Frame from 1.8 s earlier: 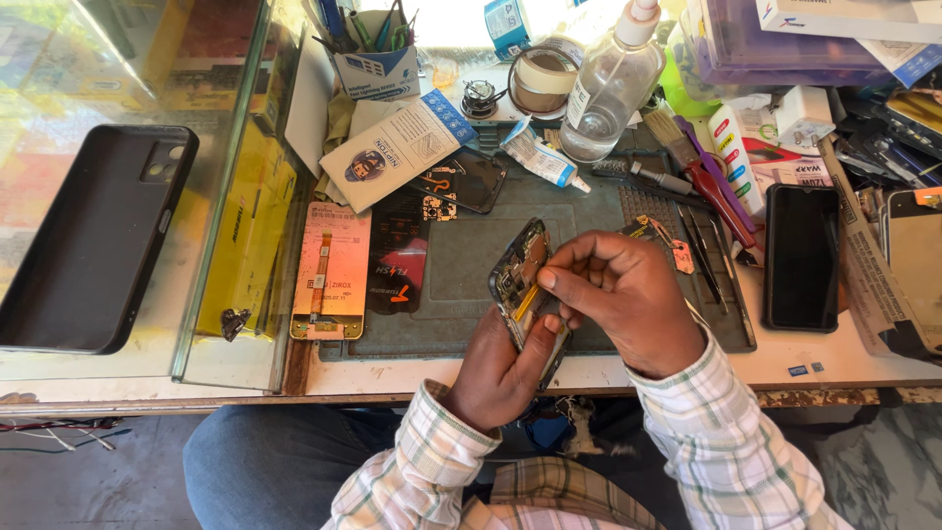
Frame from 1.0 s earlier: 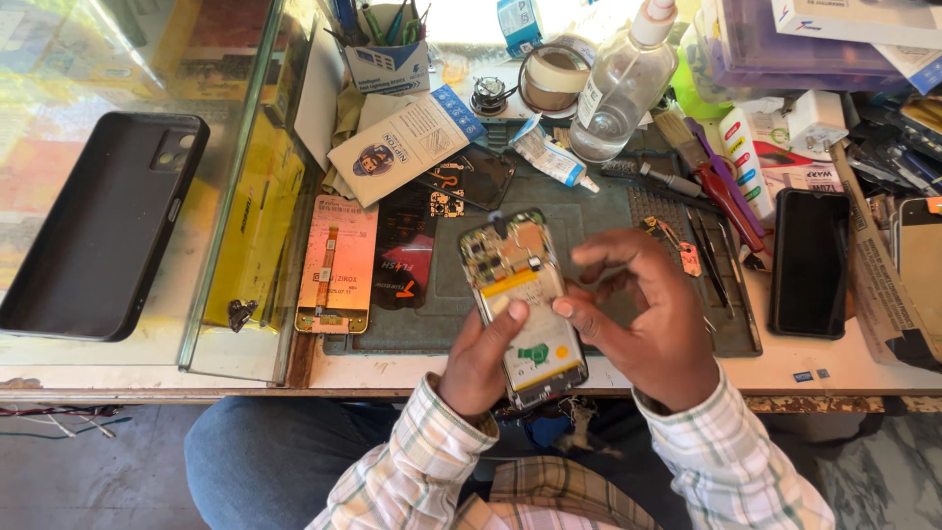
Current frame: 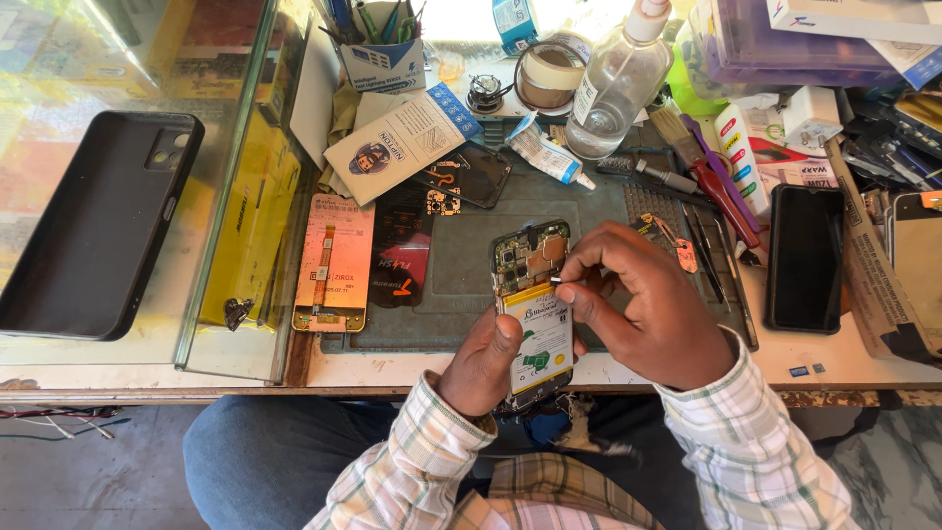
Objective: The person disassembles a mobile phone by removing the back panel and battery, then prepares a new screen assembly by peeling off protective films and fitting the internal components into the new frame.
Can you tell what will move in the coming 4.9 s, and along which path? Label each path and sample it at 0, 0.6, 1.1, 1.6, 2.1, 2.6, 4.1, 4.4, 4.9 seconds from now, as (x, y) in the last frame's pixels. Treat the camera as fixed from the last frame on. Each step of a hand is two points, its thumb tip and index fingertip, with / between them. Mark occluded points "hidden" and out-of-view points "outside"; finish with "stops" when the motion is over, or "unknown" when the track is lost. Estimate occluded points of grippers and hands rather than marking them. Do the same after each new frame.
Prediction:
opened smartphone with exposed circuit board: (531, 309) (525, 291) (515, 300) (526, 304) (519, 299) (520, 289) (543, 316) stops
white phone battery with yellow edges: (536, 336) (542, 333) (547, 323) (537, 327) (530, 326) (532, 313) (550, 340) stops
left hand: (499, 318)/(566, 298) (495, 309)/(541, 311) (462, 298)/(556, 286) (494, 308)/(559, 300) (520, 310)/(550, 292) (514, 299)/(532, 278) (547, 318)/(578, 307) stops
right hand: (563, 295)/(571, 283) (565, 328)/(569, 277) (569, 317)/(591, 259) (556, 320)/(570, 254) (556, 323)/(595, 246) (552, 315)/(568, 262) (576, 288)/(570, 276) stops

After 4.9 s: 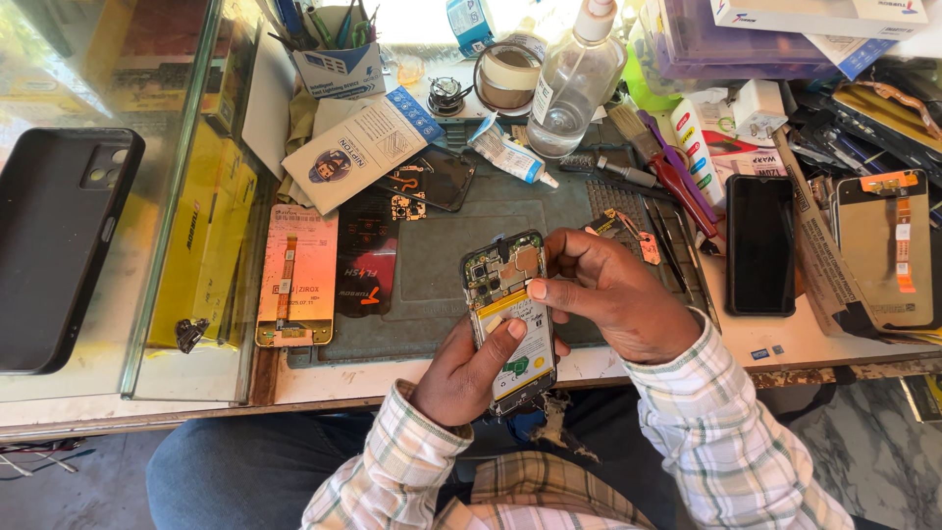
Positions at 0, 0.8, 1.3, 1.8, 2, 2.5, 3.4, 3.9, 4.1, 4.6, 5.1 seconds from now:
opened smartphone with exposed circuit board: (509, 319) (515, 317) (491, 300) (519, 302) (539, 315) (535, 319) (535, 316) (519, 310) (507, 299) (491, 293) (498, 296)
white phone battery with yellow edges: (517, 343) (521, 342) (504, 321) (537, 318) (556, 327) (553, 334) (550, 330) (534, 320) (525, 308) (509, 313) (515, 316)
left hand: (515, 322)/(545, 302) (523, 323)/(550, 304) (488, 306)/(511, 283) (479, 303)/(473, 222) (503, 326)/(496, 239) (512, 311)/(508, 273) (507, 306)/(505, 271) (493, 293)/(486, 251) (477, 296)/(457, 237) (503, 303)/(514, 302) (507, 310)/(513, 308)
right hand: (541, 287)/(533, 274) (545, 288)/(531, 270) (532, 307)/(534, 266) (554, 334)/(546, 324) (571, 343)/(569, 329) (565, 346)/(568, 322) (563, 341)/(571, 321) (533, 319)/(536, 274) (526, 299)/(523, 255) (507, 283)/(508, 251) (507, 277)/(504, 259)

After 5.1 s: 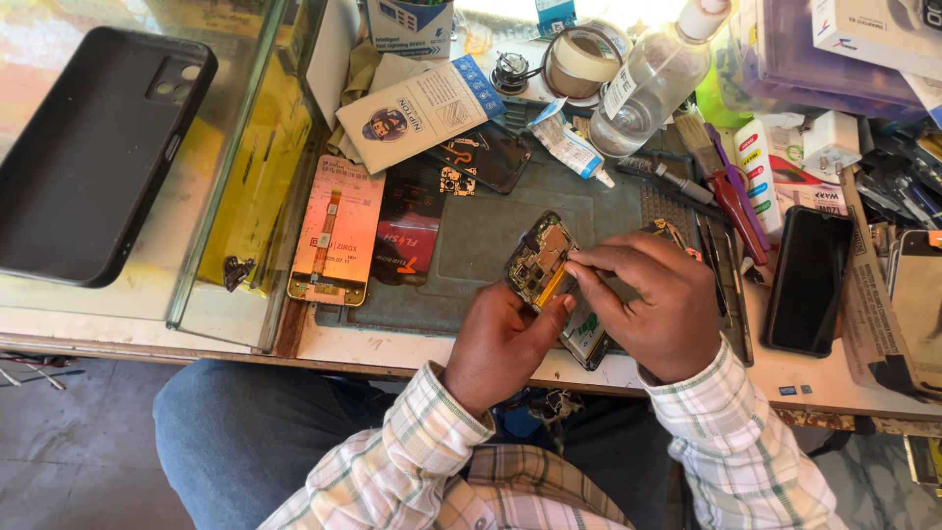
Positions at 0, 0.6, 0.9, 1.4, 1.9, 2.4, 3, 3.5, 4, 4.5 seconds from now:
right hand: (577, 269)/(580, 250) (578, 272)/(579, 254) (578, 276)/(573, 254) (595, 284)/(572, 253) (575, 270)/(583, 251) (575, 272)/(581, 256) (575, 274)/(575, 253) (575, 281)/(572, 256) (585, 272)/(588, 256) (591, 276)/(591, 253)

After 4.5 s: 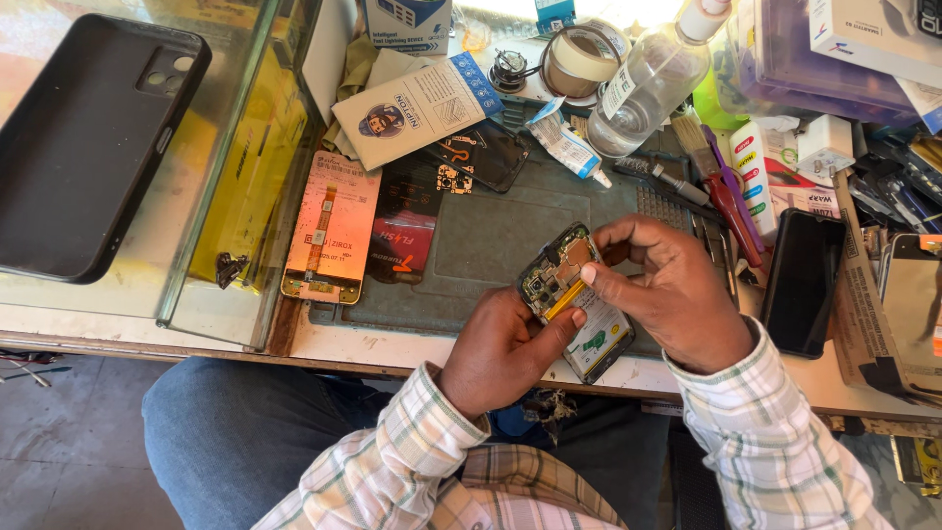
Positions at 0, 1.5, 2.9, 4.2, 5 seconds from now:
opened smartphone with exposed circuit board: (577, 300) (559, 278) (559, 267) (605, 246) (628, 258)
white phone battery with yellow edges: (589, 322) (573, 289) (578, 292) (584, 267) (603, 277)
left hand: (578, 319)/(580, 318) (532, 277)/(533, 258) (549, 280)/(536, 225) (610, 263)/(592, 245) (645, 274)/(624, 251)
right hand: (591, 278)/(591, 254) (563, 294)/(561, 258) (573, 274)/(573, 248) (619, 268)/(621, 249) (639, 286)/(631, 254)

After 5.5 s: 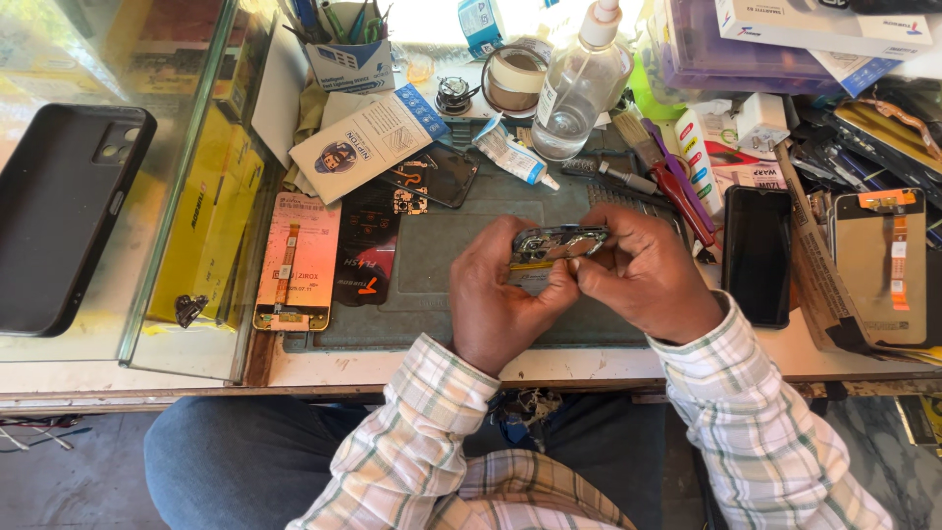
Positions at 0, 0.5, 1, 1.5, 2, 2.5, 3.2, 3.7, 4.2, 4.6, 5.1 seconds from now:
opened smartphone with exposed circuit board: (555, 250) (561, 252) (554, 249) (506, 253) (503, 273) (505, 274) (481, 285) (479, 293) (476, 305) (482, 298) (481, 289)
white phone battery with yellow edges: (533, 271) (536, 273) (531, 270) (514, 273) (512, 291) (514, 291) (495, 296) (491, 302) hidden hidden hidden
left hand: (566, 263)/(539, 245) (570, 263)/(542, 246) (564, 262)/(536, 241) (497, 226)/(494, 200) (476, 248)/(486, 230) (471, 248)/(485, 238) (475, 293)/(474, 207) (429, 308)/(447, 206) (461, 269)/(442, 185) (475, 259)/(454, 187) (471, 243)/(448, 194)
right hand: (577, 271)/(568, 244) (578, 272)/(574, 255) (576, 270)/(564, 246) (529, 285)/(523, 267) (527, 299)/(521, 286) (534, 298)/(524, 284) (527, 304)/(529, 276) (515, 372)/(514, 307) (524, 371)/(501, 318) (526, 367)/(505, 318) (526, 348)/(511, 309)

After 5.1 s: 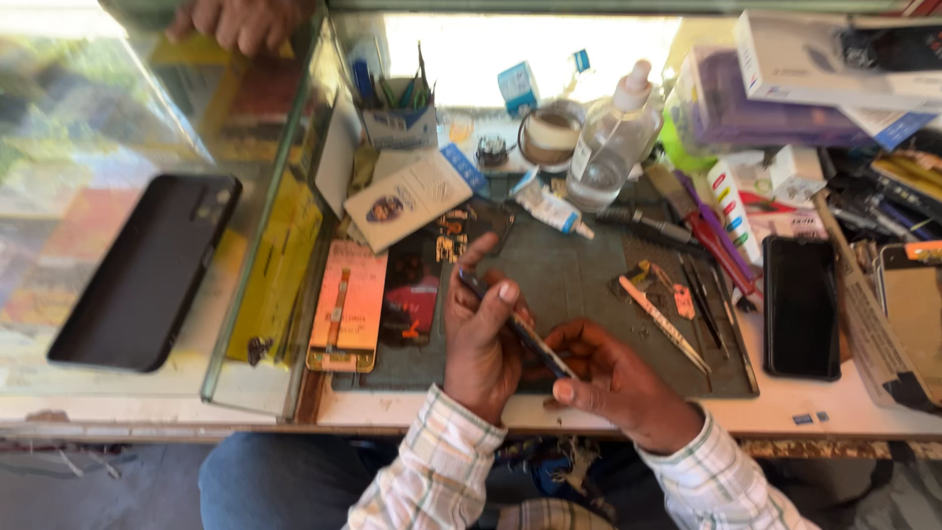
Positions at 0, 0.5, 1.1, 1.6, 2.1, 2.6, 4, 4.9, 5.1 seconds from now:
left hand: (512, 285)/(489, 240) (524, 281)/(485, 237) (552, 293)/(501, 238) (555, 295)/(503, 238) stops
right hand: (562, 383)/(547, 346) (567, 343)/(551, 328) (567, 342)/(561, 333) (568, 343)/(563, 334) (569, 344)/(565, 336) (569, 344)/(568, 338) (570, 348)/(570, 343) stops

